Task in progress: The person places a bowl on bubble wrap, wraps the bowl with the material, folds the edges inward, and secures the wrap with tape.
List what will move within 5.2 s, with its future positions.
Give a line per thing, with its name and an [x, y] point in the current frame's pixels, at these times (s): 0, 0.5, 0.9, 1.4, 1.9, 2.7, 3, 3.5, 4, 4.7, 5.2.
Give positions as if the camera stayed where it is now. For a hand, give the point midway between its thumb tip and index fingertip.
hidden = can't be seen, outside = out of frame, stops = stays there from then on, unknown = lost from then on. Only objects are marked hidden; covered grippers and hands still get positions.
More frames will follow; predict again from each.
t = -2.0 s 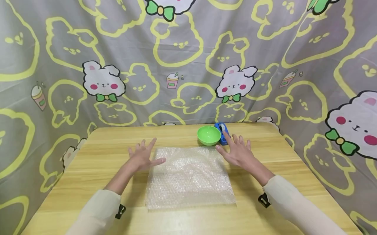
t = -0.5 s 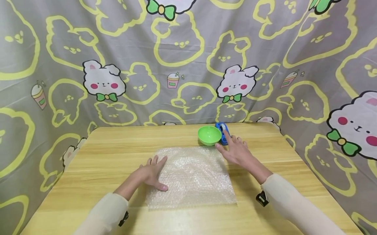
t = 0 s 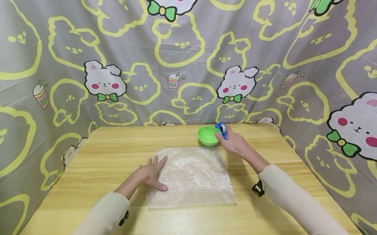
green plastic bowl: [209, 136] [209, 136] [209, 135] [209, 136] [209, 135] [210, 134] [206, 134] [195, 142] [189, 155] [188, 162] [188, 162]
right hand: [222, 129] [221, 128] [220, 131] [220, 134] [222, 134] [222, 133] [218, 132] [207, 138] [199, 150] [198, 155] [197, 154]

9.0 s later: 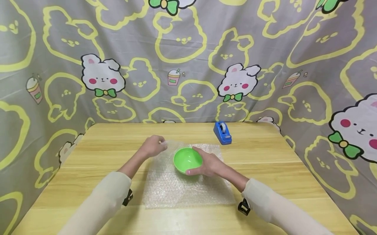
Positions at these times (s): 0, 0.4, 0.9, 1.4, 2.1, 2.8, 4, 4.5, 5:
left hand: [166, 147] [175, 146] [181, 149] [178, 154] [182, 156] [183, 162] [183, 163] [185, 161] [185, 161]

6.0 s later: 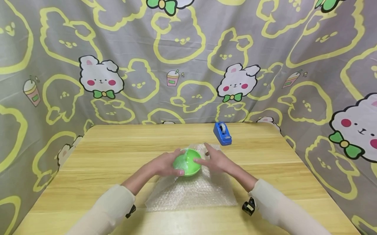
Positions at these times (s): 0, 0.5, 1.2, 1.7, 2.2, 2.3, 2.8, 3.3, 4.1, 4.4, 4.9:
right hand: [201, 152] [221, 150] [210, 149] [204, 154] [198, 154] [198, 154] [194, 156] [195, 155] [194, 151] stops

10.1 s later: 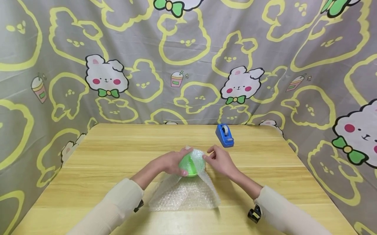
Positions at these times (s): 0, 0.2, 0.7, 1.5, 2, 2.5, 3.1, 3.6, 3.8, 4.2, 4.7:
clear bubble wrap sheet: [188, 183] [187, 183] [187, 183] [187, 183] [187, 182] [182, 179] [182, 177] stops
right hand: [206, 155] [209, 162] [214, 175] [209, 180] [214, 181] [207, 172] [203, 158] [199, 154] stops

